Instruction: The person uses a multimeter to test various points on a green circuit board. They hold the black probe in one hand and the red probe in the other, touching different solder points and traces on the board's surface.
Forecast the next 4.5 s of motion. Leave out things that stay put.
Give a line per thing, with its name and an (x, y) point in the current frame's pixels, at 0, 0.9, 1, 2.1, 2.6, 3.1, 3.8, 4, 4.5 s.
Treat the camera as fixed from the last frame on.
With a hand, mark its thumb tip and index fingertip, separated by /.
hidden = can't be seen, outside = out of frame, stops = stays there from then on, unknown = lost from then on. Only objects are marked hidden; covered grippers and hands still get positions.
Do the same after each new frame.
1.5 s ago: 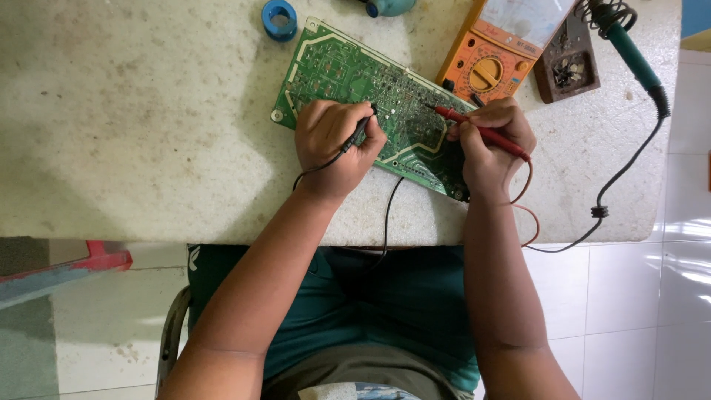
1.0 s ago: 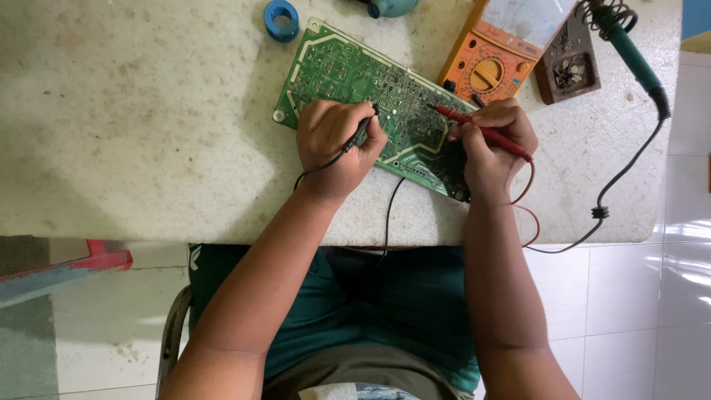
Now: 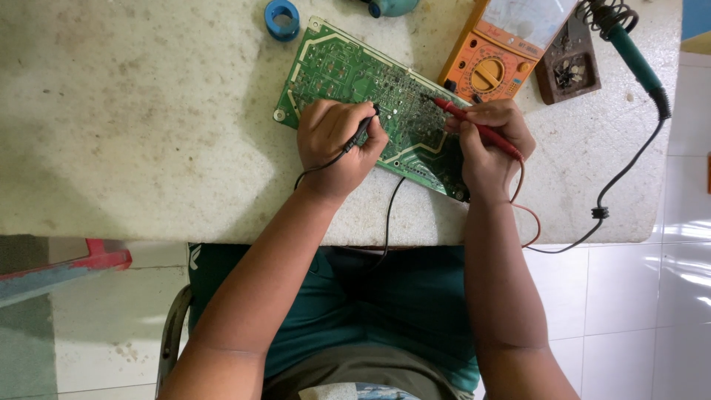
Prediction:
black multimeter probe: (360, 130) (360, 130) (361, 129) hidden hidden (374, 241) (358, 209) (354, 185) (360, 139)
red multimeter probe: (477, 126) (477, 126) (477, 126) (502, 129) (492, 122) stops
right hand: (465, 120)/(470, 121) (465, 120)/(470, 119) (464, 120)/(470, 119) (491, 120)/(498, 119) (475, 113)/(482, 112) (485, 115)/(489, 118) (475, 116)/(482, 118) stops

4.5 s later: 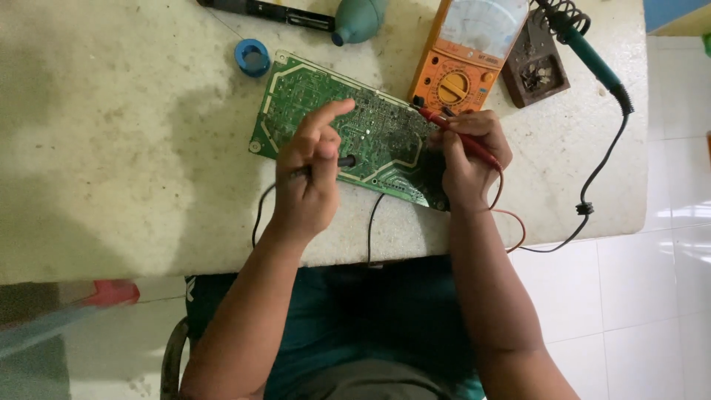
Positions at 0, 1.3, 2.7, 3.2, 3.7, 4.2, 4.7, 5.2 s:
black multimeter probe: (324, 167) (340, 171) (335, 159) stops
red multimeter probe: (460, 137) (465, 135) (430, 130) stops
left hand: (324, 147)/(346, 109) (360, 147)/(358, 139) (355, 141)/(348, 133) (352, 140)/(346, 138) stops
right hand: (446, 131)/(452, 130) (453, 127)/(460, 130) (414, 125)/(427, 125) stops

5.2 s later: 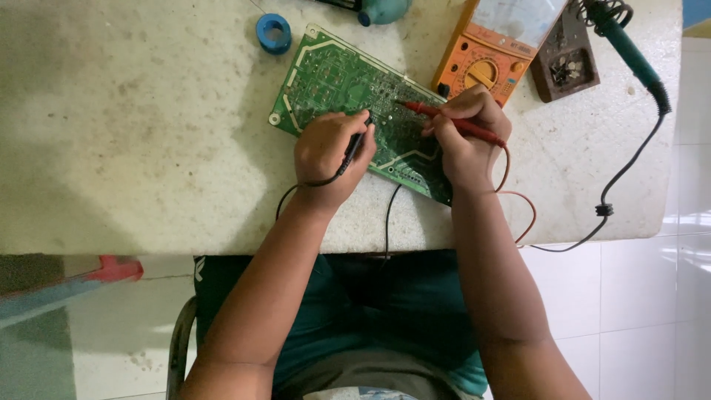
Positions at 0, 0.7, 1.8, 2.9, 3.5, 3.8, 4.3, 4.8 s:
black multimeter probe: (354, 144) (355, 144) (354, 144) (354, 143) (355, 143) (355, 143) (354, 143) (337, 140)
left hand: (373, 124)/(368, 124) (374, 124)/(368, 126) (374, 122)/(369, 121) (374, 123)/(368, 125) (374, 122)/(369, 123) (375, 123)/(370, 122) (374, 123)/(369, 123) (357, 117)/(351, 118)

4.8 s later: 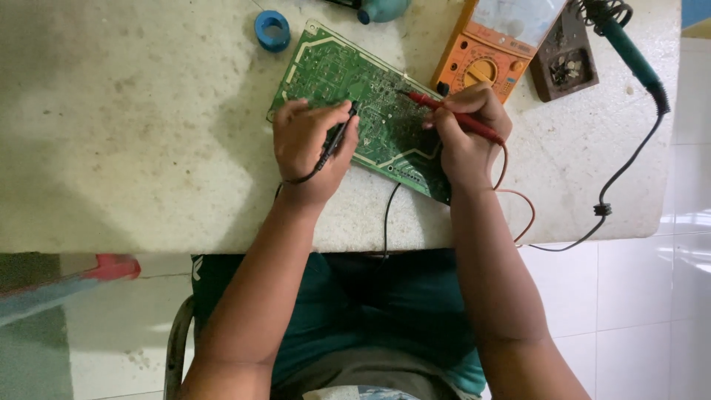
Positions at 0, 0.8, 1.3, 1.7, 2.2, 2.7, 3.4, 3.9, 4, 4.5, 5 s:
red multimeter probe: (455, 116) (455, 114) (456, 114) (442, 110) (437, 109) (438, 109) (437, 110) (437, 110) (436, 110) (437, 110) (448, 118)
right hand: (438, 107)/(448, 110) (439, 107)/(451, 110) (440, 107)/(451, 109) (425, 110)/(438, 107) (419, 109)/(433, 106) (419, 110)/(433, 106) (421, 109)/(433, 106) (421, 109)/(433, 107) (420, 109)/(433, 107) (420, 109)/(433, 107) (430, 116)/(444, 117)

